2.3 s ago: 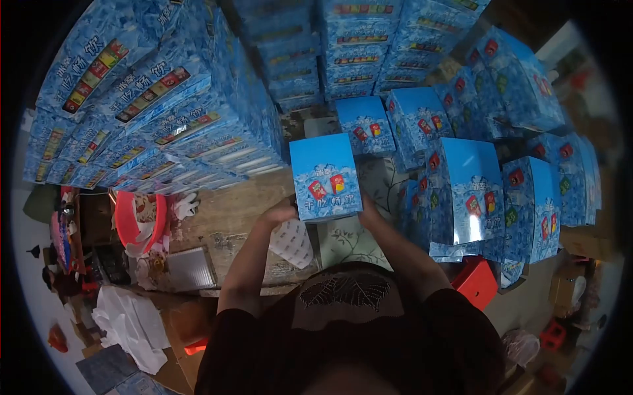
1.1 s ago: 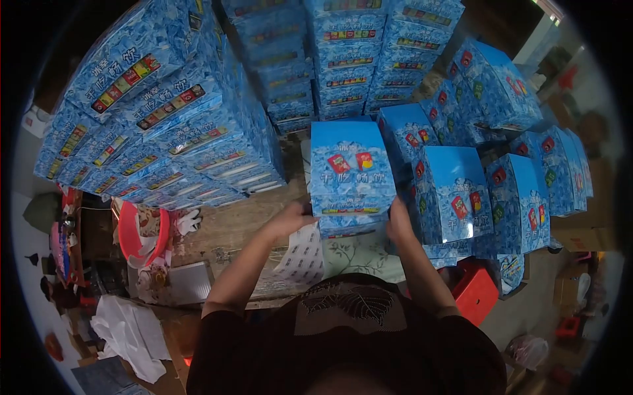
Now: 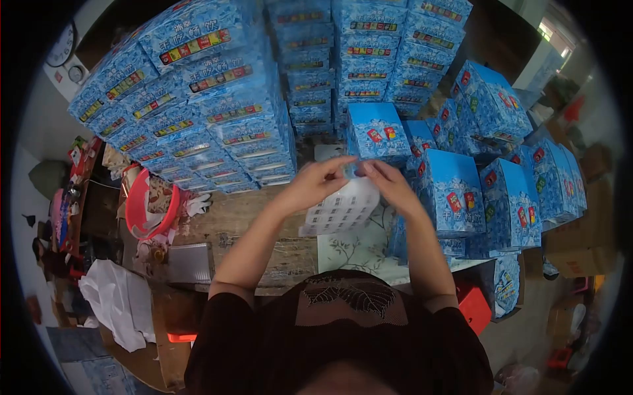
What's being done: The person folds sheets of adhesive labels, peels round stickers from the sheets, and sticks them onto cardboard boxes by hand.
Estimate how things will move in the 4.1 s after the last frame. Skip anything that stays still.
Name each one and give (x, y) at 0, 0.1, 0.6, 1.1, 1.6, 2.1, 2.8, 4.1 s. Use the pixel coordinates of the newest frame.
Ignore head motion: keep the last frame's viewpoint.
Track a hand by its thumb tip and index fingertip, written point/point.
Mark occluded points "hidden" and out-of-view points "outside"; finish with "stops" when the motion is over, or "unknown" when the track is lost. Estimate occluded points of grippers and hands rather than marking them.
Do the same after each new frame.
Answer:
white sheet of round stickers: (342, 207) (365, 201) (442, 151) (448, 127) (443, 131) (406, 111) (373, 103) (384, 95)
left hand: (342, 184)/(351, 161) (360, 171)/(370, 144) (443, 123)/(442, 114) (450, 83)/(446, 82) (450, 93)/(447, 92) (386, 56)/(388, 59) (356, 80)/(357, 82) (365, 50)/(368, 55)
right hand: (370, 166)/(367, 171) (380, 167)/(379, 168) (462, 131)/(460, 122) (470, 94)/(469, 90) (465, 102)/(464, 96) (412, 51)/(412, 47) outside (389, 57)/(389, 50)

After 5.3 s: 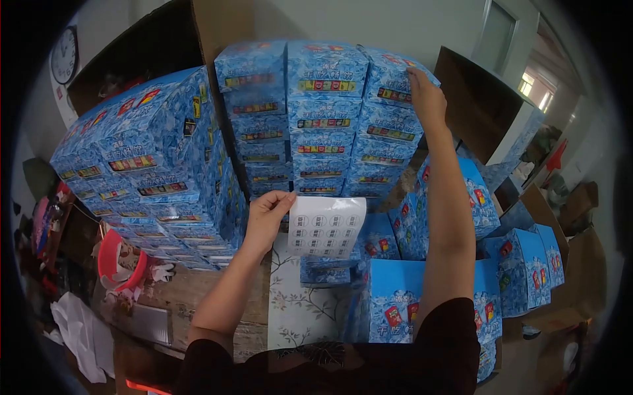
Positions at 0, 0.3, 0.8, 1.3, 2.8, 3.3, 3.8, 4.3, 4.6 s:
white sheet of round stickers: (326, 227) (317, 217) (275, 233) (305, 266) (309, 262) (310, 255) (309, 259) (300, 266) (303, 252)
left hand: (292, 195)/(297, 199) (277, 189)/(283, 192) (220, 198)/(232, 200) (286, 241)/(276, 211) (303, 223)/(307, 220) (308, 225)/(311, 224) (305, 226)/(308, 220) (288, 222)/(293, 220) (279, 214)/(286, 213)
right hand: (409, 79)/(414, 67) (352, 130)/(358, 125) (319, 199)/(328, 200) (307, 240)/(306, 233) (407, 121)/(408, 125) (402, 117)/(408, 109) (319, 214)/(321, 207) (313, 226)/(299, 217) (306, 195)/(304, 189)

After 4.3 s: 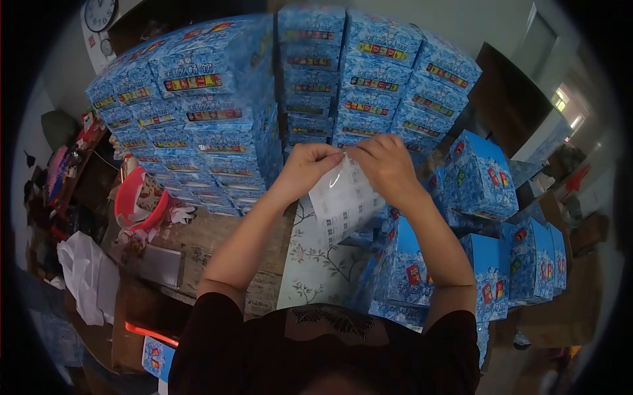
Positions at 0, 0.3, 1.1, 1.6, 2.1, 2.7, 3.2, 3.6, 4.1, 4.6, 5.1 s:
white sheet of round stickers: (345, 200) (348, 190) (334, 194) (333, 190) (321, 176) (314, 155) (291, 170) (295, 167) (307, 162) (300, 165) (305, 164)
left hand: (341, 157)/(343, 158) (331, 150)/(336, 153) (327, 167)/(330, 169) (325, 163)/(327, 164) (306, 152)/(309, 148) (282, 147)/(286, 145) (271, 164)/(276, 162) (280, 161)/(285, 158) (285, 147)/(292, 142) (282, 144)/(291, 141) (273, 154)/(282, 153)
right hand: (363, 164)/(353, 153) (360, 136)/(359, 131) (385, 63)/(388, 63) (364, 80)/(371, 73) (333, 142)/(329, 135) (312, 55)/(314, 55) (315, 14)/(323, 10) (295, 42)/(299, 36) (307, 137)/(306, 132) (306, 145)/(296, 136) (301, 53)/(305, 54)

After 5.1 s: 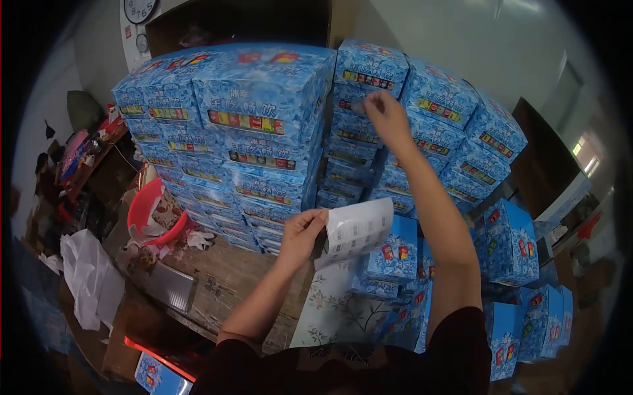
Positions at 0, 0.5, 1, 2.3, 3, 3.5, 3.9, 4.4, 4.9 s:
white sheet of round stickers: (356, 230) (340, 253) (341, 257) (377, 302) (375, 346) (377, 316) (383, 292) stops
left hand: (324, 215)/(331, 213) (321, 231)/(327, 232) (325, 238)/(330, 239) (363, 280)/(362, 256) (385, 288)/(384, 281) (385, 263)/(384, 263) (388, 254)/(387, 255) (387, 255)/(386, 255) (386, 260)/(385, 260)
right hand: (365, 105)/(367, 106) (370, 78)/(374, 82) (370, 91)/(377, 89) (393, 277)/(389, 266) (415, 290)/(411, 283) (409, 271)/(408, 267) (483, 173)/(481, 176) (486, 166)/(484, 170) (477, 181)/(479, 184)

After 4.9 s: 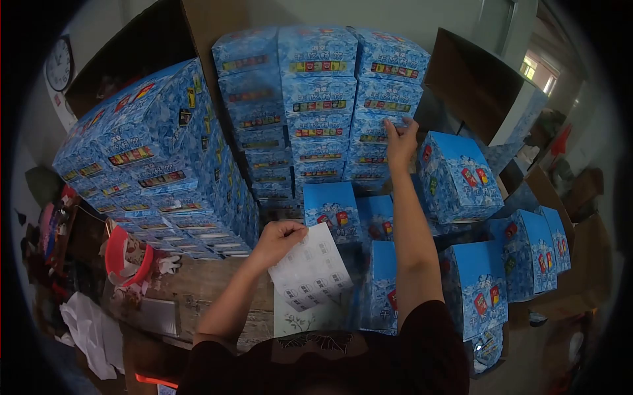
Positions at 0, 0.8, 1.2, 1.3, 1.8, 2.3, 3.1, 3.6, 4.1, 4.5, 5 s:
white sheet of round stickers: (311, 267) (297, 248) (292, 268) (292, 266) (292, 268) (295, 248) (299, 254) (294, 252) (283, 248) (266, 249) (273, 239)
left hand: (304, 233)/(306, 233) (275, 228)/(277, 221) (274, 226)/(275, 222) (272, 225)/(274, 221) (273, 224)/(277, 223) (273, 221)/(278, 221) (283, 227)/(287, 228) (276, 226)/(279, 226) (255, 227)/(258, 220) (253, 230)/(256, 225) (242, 223)/(246, 221)
right hand: (391, 121)/(395, 124) (309, 215)/(311, 212) (301, 221)/(288, 215) (300, 221)/(286, 217) (298, 224)/(288, 220) (310, 91)/(313, 93) (320, 111)/(324, 113) (307, 130)/(311, 121) (286, 208)/(286, 203) (277, 221)/(270, 219) (260, 151)/(263, 151)

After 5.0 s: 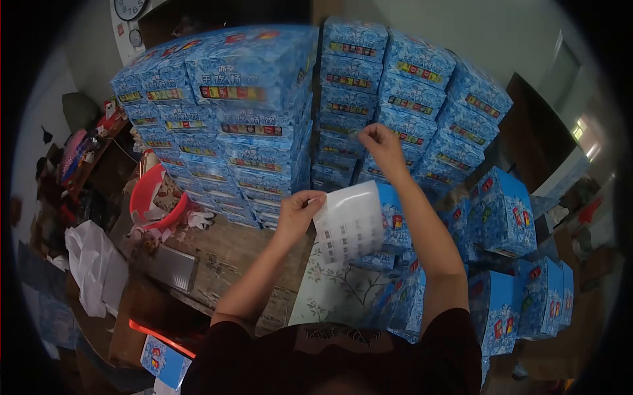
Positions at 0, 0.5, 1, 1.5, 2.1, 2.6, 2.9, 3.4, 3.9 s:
white sheet of round stickers: (349, 222) (333, 231) (332, 234) (330, 237) (338, 213) (332, 238) (331, 238) (326, 233) (334, 234)
left hand: (323, 198)/(325, 197) (317, 213)/(319, 212) unknown
right hand: (359, 137)/(361, 137) (349, 73)/(353, 76) (350, 91)/(351, 93) (350, 94)/(350, 84) (349, 196)/(350, 197) (339, 208)/(332, 204) (335, 205)/(334, 201) (336, 107)/(341, 107) (336, 98)/(341, 98)

